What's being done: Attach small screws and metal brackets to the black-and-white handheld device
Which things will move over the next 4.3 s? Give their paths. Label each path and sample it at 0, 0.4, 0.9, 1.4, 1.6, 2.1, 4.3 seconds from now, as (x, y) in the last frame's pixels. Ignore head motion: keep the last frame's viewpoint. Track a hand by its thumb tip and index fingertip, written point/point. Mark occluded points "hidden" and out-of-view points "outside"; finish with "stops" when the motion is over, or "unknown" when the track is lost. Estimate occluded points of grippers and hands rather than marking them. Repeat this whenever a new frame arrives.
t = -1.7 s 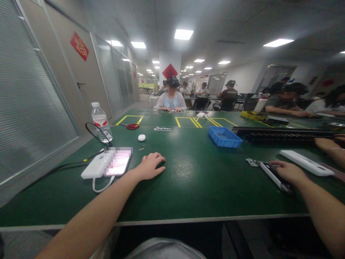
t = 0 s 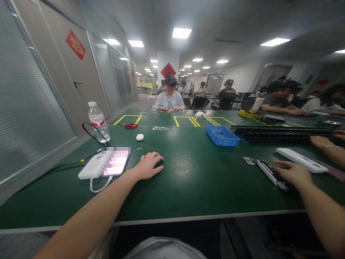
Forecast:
black-and-white handheld device: (272, 175) (272, 175) (272, 175) (272, 175) (272, 175) hidden (278, 165)
small metal bracket: (249, 160) (249, 160) (249, 160) (249, 161) (248, 160) (247, 160) (257, 160)

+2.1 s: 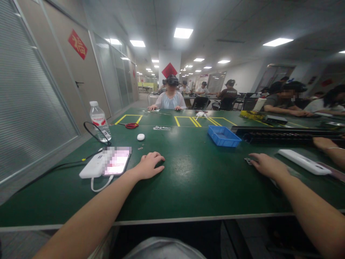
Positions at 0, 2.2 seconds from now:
small metal bracket: (249, 160) (258, 161)
right hand: (251, 160)/(249, 158) (269, 166)/(281, 172)

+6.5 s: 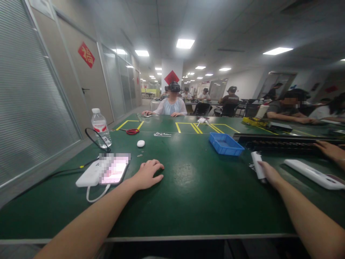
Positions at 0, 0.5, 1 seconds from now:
left hand: (162, 176)/(164, 170) (163, 176)/(164, 170) (162, 175)/(158, 161)

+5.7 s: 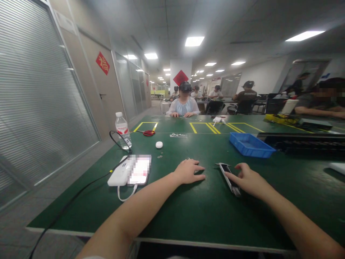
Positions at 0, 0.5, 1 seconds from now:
black-and-white handheld device: (229, 178) (203, 174) (207, 190)
left hand: (205, 177)/(204, 168) (185, 169)/(186, 169) (192, 167)/(194, 159)
right hand: (226, 171)/(233, 169) (197, 171)/(202, 169) (196, 187)/(206, 189)

